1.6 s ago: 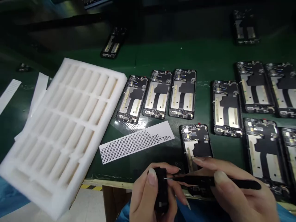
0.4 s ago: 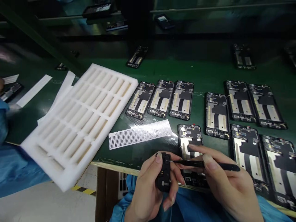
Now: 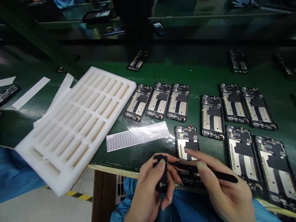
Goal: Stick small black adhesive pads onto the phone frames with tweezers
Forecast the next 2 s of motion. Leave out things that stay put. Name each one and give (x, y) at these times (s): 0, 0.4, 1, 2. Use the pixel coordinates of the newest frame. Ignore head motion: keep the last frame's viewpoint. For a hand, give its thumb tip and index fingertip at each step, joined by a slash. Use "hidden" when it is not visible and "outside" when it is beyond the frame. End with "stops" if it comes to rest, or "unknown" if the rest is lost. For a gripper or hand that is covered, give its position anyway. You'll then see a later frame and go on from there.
black tweezers: (203, 169) (207, 146) (186, 144) (185, 144)
small black plastic module: (161, 174) (109, 166) hidden hidden
left hand: (164, 159)/(176, 160) (112, 163)/(115, 149) (149, 161)/(161, 146) (148, 163)/(161, 144)
right hand: (197, 165)/(187, 152) (205, 144)/(194, 143) (184, 141)/(177, 142) (182, 142)/(174, 142)

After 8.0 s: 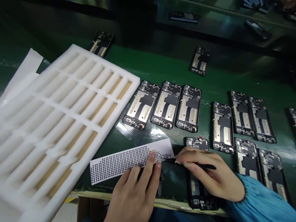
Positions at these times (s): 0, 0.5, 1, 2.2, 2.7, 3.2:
black tweezers: (190, 163) (189, 162) (189, 159) (226, 151) (220, 150) outside
small black plastic module: (160, 185) (160, 185) (160, 185) (158, 185) (182, 192) (201, 199)
left hand: (141, 182)/(158, 163) (141, 184)/(158, 163) (142, 181)/(157, 161) (135, 181)/(157, 159) unknown
right hand: (186, 163)/(177, 163) (187, 163)/(179, 164) (186, 159)/(177, 158) (224, 146)/(210, 142) (218, 147)/(205, 145) outside

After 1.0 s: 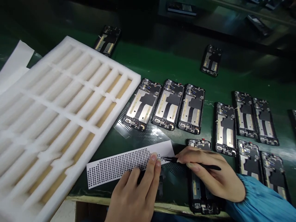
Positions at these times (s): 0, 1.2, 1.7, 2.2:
black tweezers: (192, 163) (229, 155) (224, 154) outside
small black plastic module: (160, 186) (159, 190) (183, 197) (203, 202)
left hand: (142, 184)/(158, 163) (134, 185)/(158, 163) unknown
right hand: (189, 163)/(179, 162) (228, 149)/(213, 145) (222, 150)/(208, 147) outside

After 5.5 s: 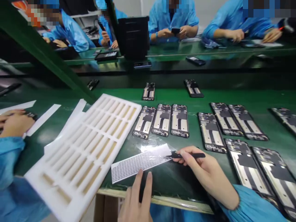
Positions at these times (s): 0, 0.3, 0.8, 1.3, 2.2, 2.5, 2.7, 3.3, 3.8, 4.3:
black tweezers: (185, 156) (177, 173) (169, 177) (189, 183) (193, 182) (183, 158) (179, 148) (171, 151) (166, 146) (165, 147)
small black plastic module: (143, 185) hidden hidden hidden (159, 193) (137, 189) hidden hidden hidden hidden
left hand: (133, 199)/(149, 173) (136, 204)/(149, 184) (136, 208)/(149, 185) unknown
right hand: (182, 150)/(177, 157) (172, 169)/(167, 175) (165, 172)/(160, 179) (187, 174)/(181, 154) (190, 182)/(178, 156) unknown

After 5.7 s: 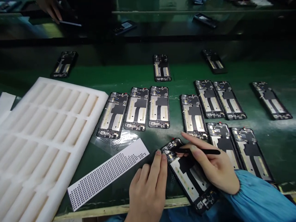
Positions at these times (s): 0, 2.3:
left hand: (149, 175)/(164, 156) (179, 199)/(178, 184)
right hand: (189, 147)/(181, 134) (211, 153)/(195, 145)

